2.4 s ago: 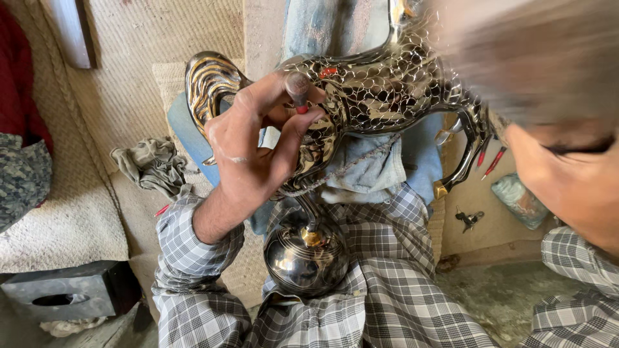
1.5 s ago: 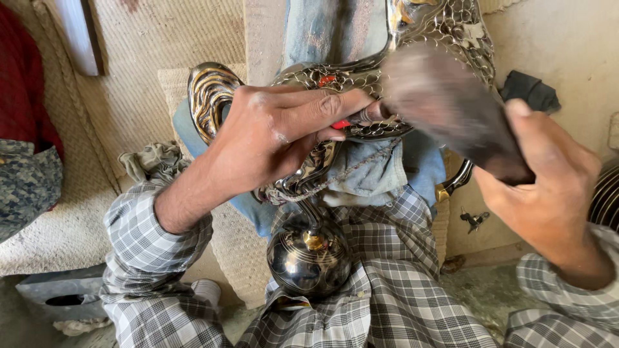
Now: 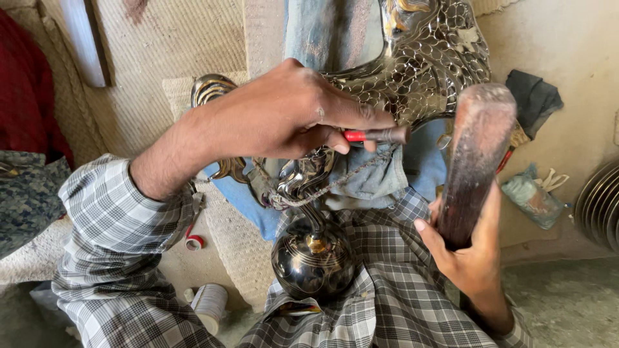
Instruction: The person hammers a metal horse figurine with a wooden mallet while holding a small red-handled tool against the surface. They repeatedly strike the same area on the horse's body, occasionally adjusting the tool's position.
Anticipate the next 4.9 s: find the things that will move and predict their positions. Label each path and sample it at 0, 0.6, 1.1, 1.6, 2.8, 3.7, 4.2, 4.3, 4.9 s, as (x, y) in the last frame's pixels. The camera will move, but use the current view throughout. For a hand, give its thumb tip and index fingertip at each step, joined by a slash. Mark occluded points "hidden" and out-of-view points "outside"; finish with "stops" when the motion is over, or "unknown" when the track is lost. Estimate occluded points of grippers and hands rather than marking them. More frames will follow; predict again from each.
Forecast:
dark wooden bar mallet: (474, 164) (526, 198) (468, 174) (454, 127) (402, 89) (352, 66) (340, 100) (378, 100) (389, 127)
red-handled metal chisel: (363, 136) (357, 140) (356, 146) (307, 110) (302, 126) (268, 130) hidden hidden hidden
left hand: (347, 149)/(398, 128) (335, 142)/(388, 126) (313, 144)/(389, 132) (306, 114)/(320, 84) (299, 131)/(297, 118) (282, 132)/(261, 121) (290, 146)/(249, 132) (295, 142)/(250, 131) (299, 152)/(271, 136)
right hand: (425, 225)/(478, 173) (457, 233)/(543, 204) (438, 224)/(484, 183) (444, 197)/(485, 124) (487, 115)/(429, 65) (425, 106)/(419, 46) (463, 109)/(387, 101) (477, 101)/(391, 98) (498, 116)/(397, 109)

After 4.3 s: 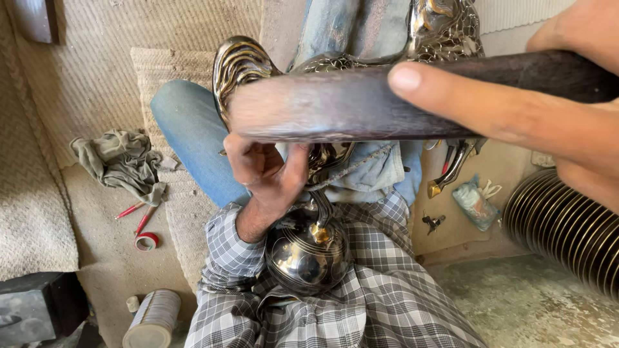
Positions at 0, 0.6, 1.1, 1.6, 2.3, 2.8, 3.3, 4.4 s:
dark wooden bar mallet: (416, 102) (426, 128) (354, 87) (358, 67) (456, 81) (583, 159) (568, 93) (481, 64)
red-handled metal chisel: hidden hidden hidden hidden (334, 107) (376, 130) (366, 116) (336, 98)
left hand: (303, 137)/(261, 121) (308, 147)/(292, 128) (300, 142)/(247, 129) (300, 142)/(257, 130) (336, 113)/(342, 79) (324, 124)/(410, 103) (328, 128)/(374, 85) (341, 114)/(350, 71)
right hand: (509, 111)/(436, 101) (523, 126)/(450, 112) (516, 113)/(464, 86) (524, 96)/(467, 69) (516, 120)/(515, 50) (519, 148)/(548, 127) (518, 146)/(509, 120) (534, 108)/(522, 66)

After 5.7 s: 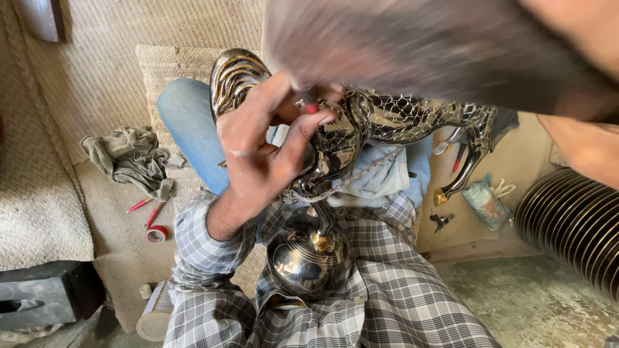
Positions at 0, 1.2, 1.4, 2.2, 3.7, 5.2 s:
dark wooden bar mallet: (464, 53) (572, 91) (467, 107) (455, 96) (527, 81) (443, 187)
red-handled metal chisel: (309, 104) (348, 112) (335, 122) (342, 120) (261, 118) (383, 176)
left hand: (326, 107)/(304, 67) (338, 127)/(354, 87) (333, 125)/(360, 90) (335, 119)/(368, 85) (284, 125)/(269, 99) (319, 217)/(286, 175)
right hand: (538, 106)/(519, 67) (546, 129)/(559, 110) (532, 138)/(534, 105) (508, 130)/(518, 80) (502, 128)/(526, 105) (360, 168)/(389, 157)

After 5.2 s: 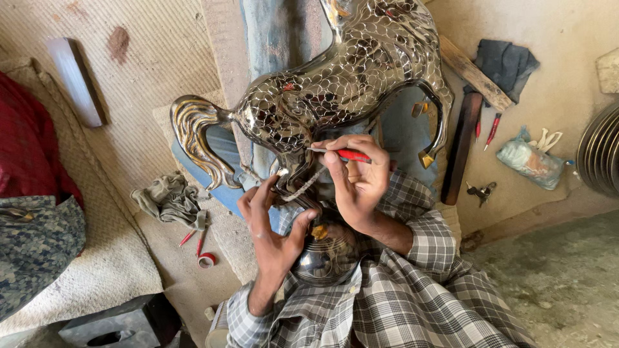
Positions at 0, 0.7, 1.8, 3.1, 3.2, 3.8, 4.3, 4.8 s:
red-handled metal chisel: (350, 155) (351, 149) (344, 148) (338, 175) (338, 177) (340, 181) (380, 177) (234, 182)
engraved metal horse figurine: (339, 89) (332, 77) (333, 75) (329, 82) (329, 82) (331, 79) (323, 70) (329, 49)
left hand: (314, 210)/(271, 178) (335, 220)/(304, 196) (338, 230)/(306, 199) (338, 228)/(309, 198) (338, 227)/(309, 197) (340, 228)/(311, 198) (317, 214)/(299, 196) (248, 184)/(243, 168)
right hand: (329, 154)/(347, 135) (330, 148)/(353, 131) (317, 147)/(322, 143) (308, 170)/(312, 166) (310, 173)/(310, 169) (312, 180)/(312, 175) (337, 187)/(339, 176) (415, 168)/(416, 154)

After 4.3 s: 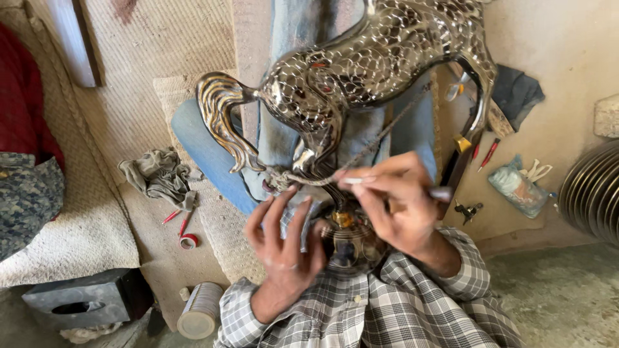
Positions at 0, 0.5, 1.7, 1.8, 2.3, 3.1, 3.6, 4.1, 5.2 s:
dark wooden bar mallet: (457, 169) (457, 169) (569, 53) (561, 40) (416, 22) (429, 32) outside (427, 30) (474, 93)
red-handled metal chisel: (401, 188) (253, 171) (328, 73) (327, 76) (324, 88) (329, 79) (333, 77) (337, 81) (367, 105)
engraved metal horse figurine: (356, 70) (379, 42) stops
left hand: (325, 214)/(310, 194) (267, 175)/(264, 158) (335, 88)/(326, 29) (331, 92)/(324, 35) (320, 98)/(323, 63) (334, 91)/(328, 36) (331, 93)/(335, 40) (336, 98)/(337, 40) (339, 108)/(384, 81)
right hand: (354, 191)/(361, 181) (425, 181)/(434, 169) (505, 121)/(520, 110) (503, 112)/(517, 111) (486, 86)/(462, 13) (477, 95)/(457, 16) (501, 44)/outside (489, 84)/(455, 17) (474, 146)/(497, 109)

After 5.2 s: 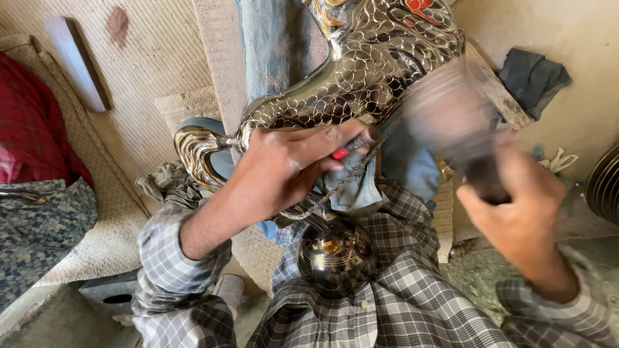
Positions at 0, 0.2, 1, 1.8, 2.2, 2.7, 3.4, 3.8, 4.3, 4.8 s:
dark wooden bar mallet: (462, 130) (493, 169) (548, 291) (516, 145) (489, 93) (381, 119) (434, 97) (457, 131) (490, 156) (445, 209)
red-handled metal chisel: (343, 152) (359, 165) (364, 194) (297, 151) (285, 154) (296, 159) (320, 149) (334, 157) (346, 166) (359, 191)
left hand: (317, 152)/(358, 129) (323, 158)/(378, 149) (345, 192)/(395, 191) (306, 158)/(295, 127) (298, 162)/(270, 133) (306, 162)/(285, 138) (324, 161)/(324, 117) (321, 160)/(342, 132) (304, 166)/(359, 146) (329, 177)/(379, 182)
right hand: (468, 178)/(490, 143) (445, 203)/(477, 183) (471, 233)/(513, 241) (462, 234)/(530, 164) (464, 183)/(479, 113) (468, 151)/(410, 105) (467, 152)/(461, 81) (468, 180)/(483, 123) (453, 195)/(478, 165) (439, 217)/(470, 206)

